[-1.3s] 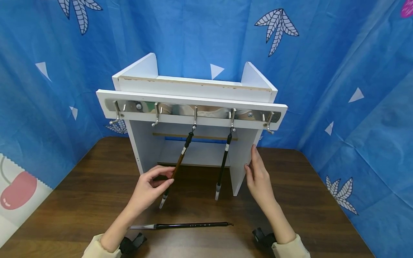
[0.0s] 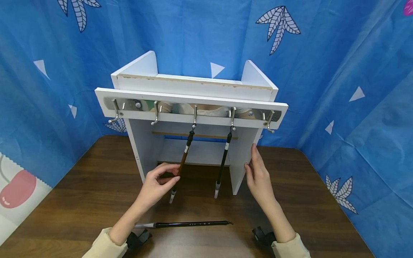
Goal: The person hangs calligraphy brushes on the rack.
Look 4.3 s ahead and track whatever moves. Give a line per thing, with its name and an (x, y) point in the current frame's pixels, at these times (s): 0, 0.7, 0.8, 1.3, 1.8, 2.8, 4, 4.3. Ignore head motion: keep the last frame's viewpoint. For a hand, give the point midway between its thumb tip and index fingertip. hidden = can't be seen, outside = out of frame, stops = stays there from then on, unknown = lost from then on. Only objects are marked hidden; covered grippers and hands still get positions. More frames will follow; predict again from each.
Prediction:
brown-handled calligraphy brush: (181, 166) (192, 164) stops
left hand: (178, 174) (175, 180) (173, 181) (168, 197) (177, 216) (187, 225) (188, 227) (186, 228)

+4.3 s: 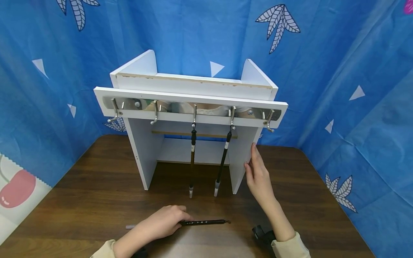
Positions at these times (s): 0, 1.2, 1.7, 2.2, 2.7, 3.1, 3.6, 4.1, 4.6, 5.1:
black calligraphy brush with inscription: (178, 224) (169, 222) (166, 220) (167, 217) (167, 216) (167, 214) (166, 210) (165, 205) (159, 195) (156, 190)
left hand: (186, 227) (175, 225) (172, 222) (172, 220) (172, 218) (171, 216) (170, 211) (168, 207) (159, 196) (155, 192)

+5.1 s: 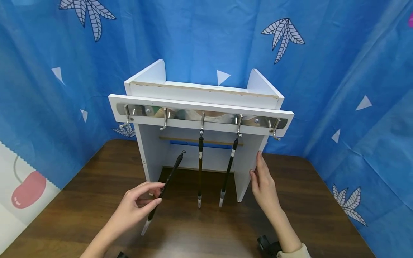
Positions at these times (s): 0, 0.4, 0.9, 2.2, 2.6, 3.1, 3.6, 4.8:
black calligraphy brush with inscription: (163, 192) (159, 187) (158, 182) (153, 179) (153, 180) (153, 179) hidden (152, 181)
left hand: (161, 195) (157, 191) (154, 187) (150, 184) stops

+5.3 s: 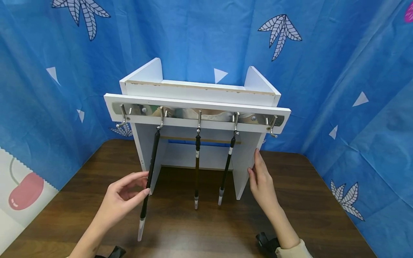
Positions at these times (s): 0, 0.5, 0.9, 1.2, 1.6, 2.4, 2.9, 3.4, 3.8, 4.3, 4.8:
black calligraphy brush with inscription: (149, 183) (146, 186) (144, 186) (143, 183) (144, 183) (145, 186) (143, 186) (140, 183) (139, 182) (138, 181) (136, 179)
left hand: (145, 184) (143, 186) (141, 187) (140, 185) (141, 184) (143, 186) (141, 185) (138, 183) (137, 182) (136, 181) (134, 179)

